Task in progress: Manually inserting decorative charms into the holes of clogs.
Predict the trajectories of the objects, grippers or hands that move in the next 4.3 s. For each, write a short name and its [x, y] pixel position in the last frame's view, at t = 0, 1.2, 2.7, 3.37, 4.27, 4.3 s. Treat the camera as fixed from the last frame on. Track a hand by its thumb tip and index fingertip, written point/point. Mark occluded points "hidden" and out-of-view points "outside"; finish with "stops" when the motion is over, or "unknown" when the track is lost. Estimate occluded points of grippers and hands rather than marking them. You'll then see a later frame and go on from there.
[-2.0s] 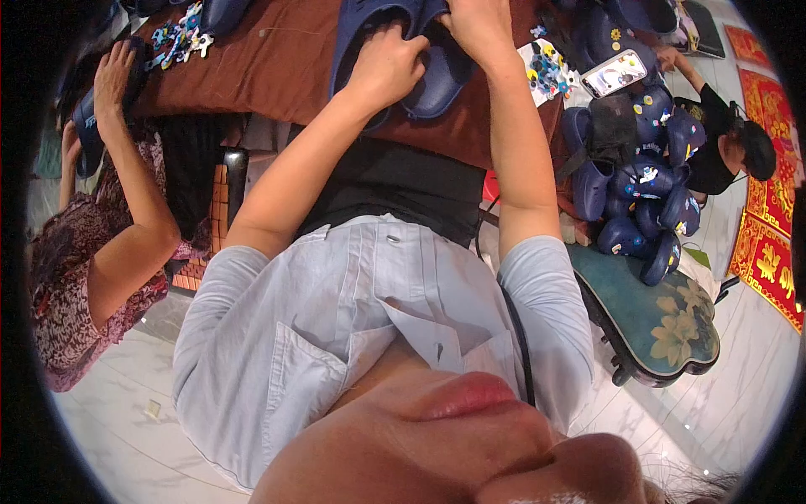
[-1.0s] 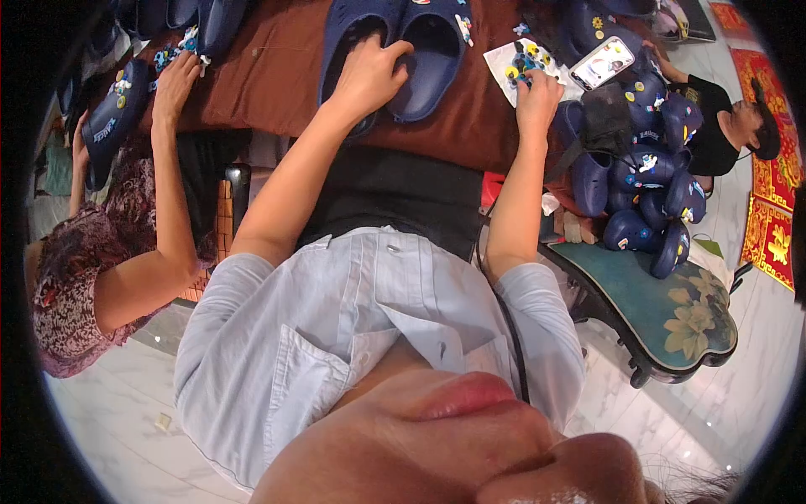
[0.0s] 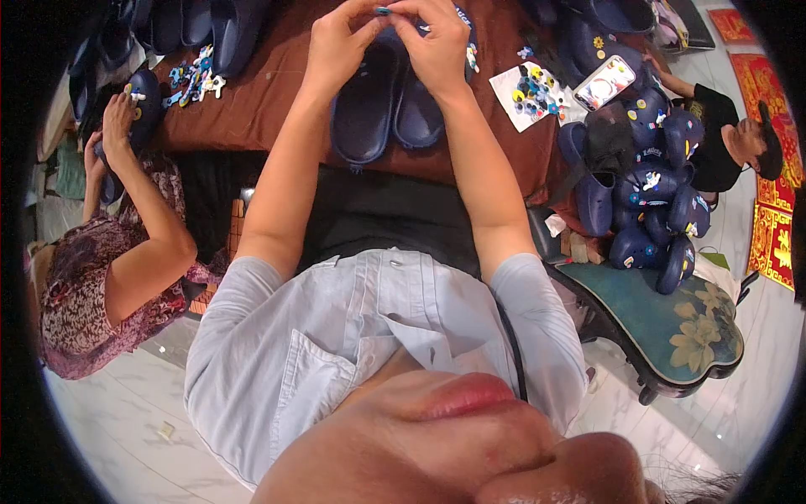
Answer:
right hand: [402, 14]/[401, 7] [412, 50]/[414, 43] stops

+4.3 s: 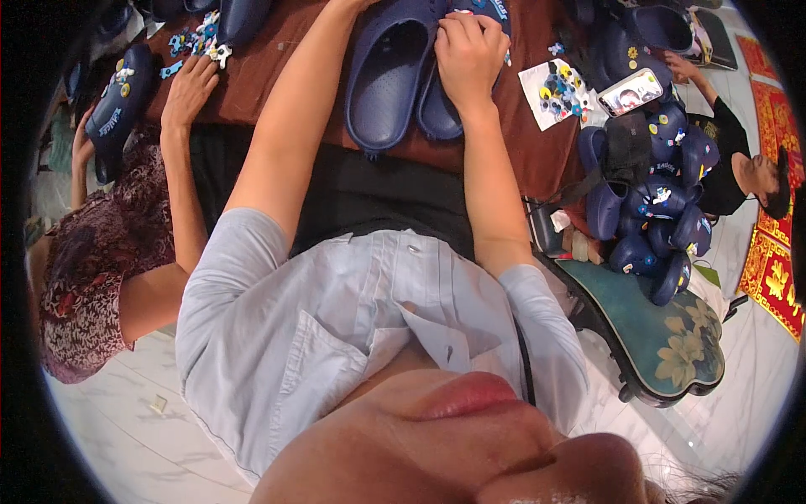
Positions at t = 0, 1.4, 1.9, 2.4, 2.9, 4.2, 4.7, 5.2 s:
round yellow charm: hidden hidden hidden hidden hidden [551, 69] [382, 18] [335, 17]
left hand: outside outside outside outside outside outside [392, 24]/[391, 11] [348, 19]/[345, 8]
right hand: [442, 30]/[446, 23] outside outside outside outside [550, 82]/[553, 72] [391, 32]/outside [391, 36]/[395, 16]

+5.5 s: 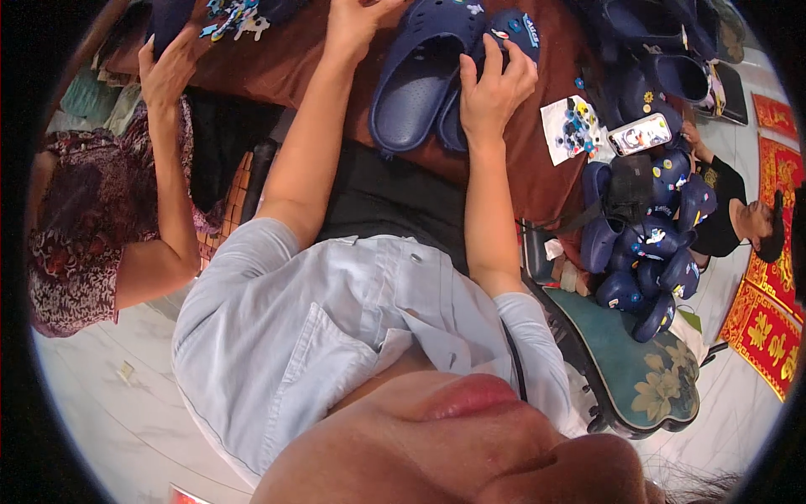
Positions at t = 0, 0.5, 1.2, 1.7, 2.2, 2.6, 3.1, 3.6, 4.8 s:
round yellow charm: [401, 13] [421, 13] [429, 12] [429, 14] [428, 13] [427, 12] [424, 13] [427, 10] [432, 13]
left hand: outside [425, 14]/[420, 8] [425, 14]/[420, 7] [425, 15]/[419, 10] [428, 12]/[413, 9] [425, 14]/[412, 11] [416, 20]/[403, 3] [423, 18]/[406, 4] [421, 21]/[438, 7]
right hand: [464, 57]/[490, 42] [462, 59]/[486, 44] [456, 58]/[478, 49] [455, 60]/[477, 52] [468, 55]/[493, 41] unknown

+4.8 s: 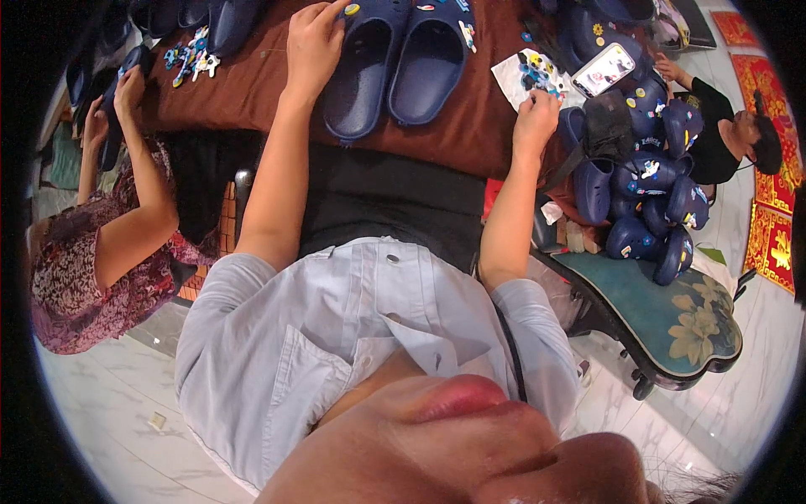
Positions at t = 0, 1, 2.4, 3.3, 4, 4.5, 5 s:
small pale blue charm: hidden [474, 48] [351, 26] [343, 28] [344, 28] [339, 27] [329, 34]
small blue and white charm: hidden hidden [490, 93] [490, 93] [491, 93] [470, 35] [383, 15]
left hand: [344, 20]/[355, 3] [467, 59]/[472, 46] [346, 31]/[345, 22] [341, 50]/[343, 25] [342, 48]/[342, 28] [340, 47]/[336, 27] [329, 57]/[326, 35]
right hand: [528, 99]/[533, 91] [458, 66]/[478, 48] [417, 74]/[425, 53] [427, 77]/[428, 64] [487, 99]/[498, 92] [467, 44]/[477, 39] [390, 22]/[389, 13]

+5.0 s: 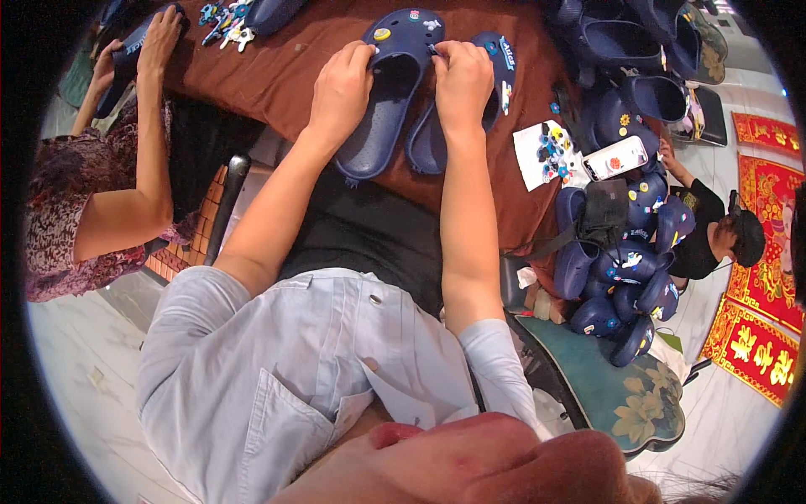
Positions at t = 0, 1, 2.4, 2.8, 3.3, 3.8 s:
navy clog (left foot): [390, 91] [385, 88] [384, 71] [387, 72] [390, 76] [399, 76]
left hand: [367, 73]/[372, 49] [368, 63]/[372, 43] [366, 48]/[368, 34] [368, 50]/[367, 37] [373, 55]/[371, 36] [373, 111]/[390, 83]
right hand: [438, 58]/[440, 49] [436, 56]/[427, 52] [431, 51]/[426, 44] [446, 89]/[445, 75] [502, 124]/[504, 114] [491, 136]/[491, 127]

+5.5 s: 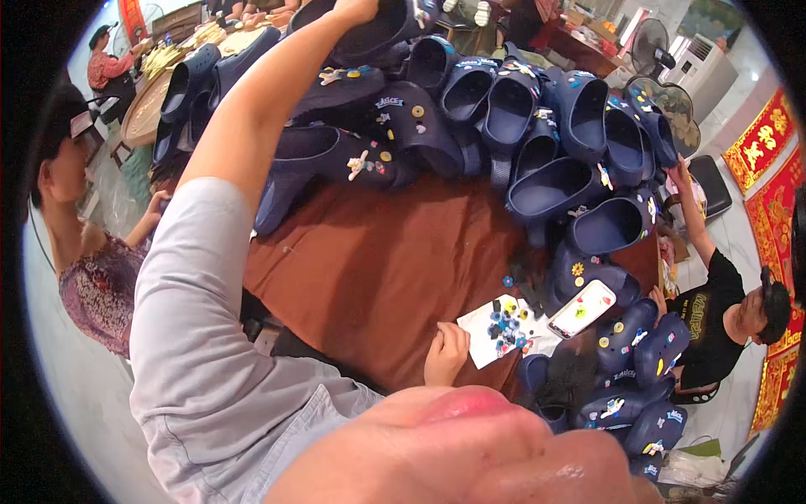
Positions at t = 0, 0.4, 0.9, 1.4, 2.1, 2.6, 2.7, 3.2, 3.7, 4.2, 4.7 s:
navy clog (left foot): [321, 25] [333, 35] [333, 32] [329, 41] [329, 41] [329, 41] [329, 41] [329, 41] [329, 41] [329, 41] hidden
navy clog (right foot): [380, 28] [378, 53] stops
pair of navy clogs with charms: [494, 96] [494, 96] [494, 96] [492, 104] [494, 86] [447, 171] [425, 246] [394, 303] [400, 276] [396, 277] [394, 281]
left hand: [372, 6]/[381, 5] [356, 43]/[375, 30] [355, 61]/[378, 43] [494, 103]/[505, 83] [489, 69]/[496, 63] [429, 166]/[440, 162] [409, 236]/[421, 231] [401, 313]/[407, 300] [404, 284]/[413, 268] [402, 281]/[413, 270] [394, 285]/[410, 275]
right hand: [442, 334]/[441, 326] [440, 336]/[439, 328] [439, 334]/[439, 326] [437, 337]/[438, 328] [435, 336]/[436, 327] [448, 325]/[447, 317] [452, 321]/[452, 313] [461, 315]/[468, 306] [436, 265]/[449, 255] [454, 251]/[462, 258] [455, 259]/[457, 263]

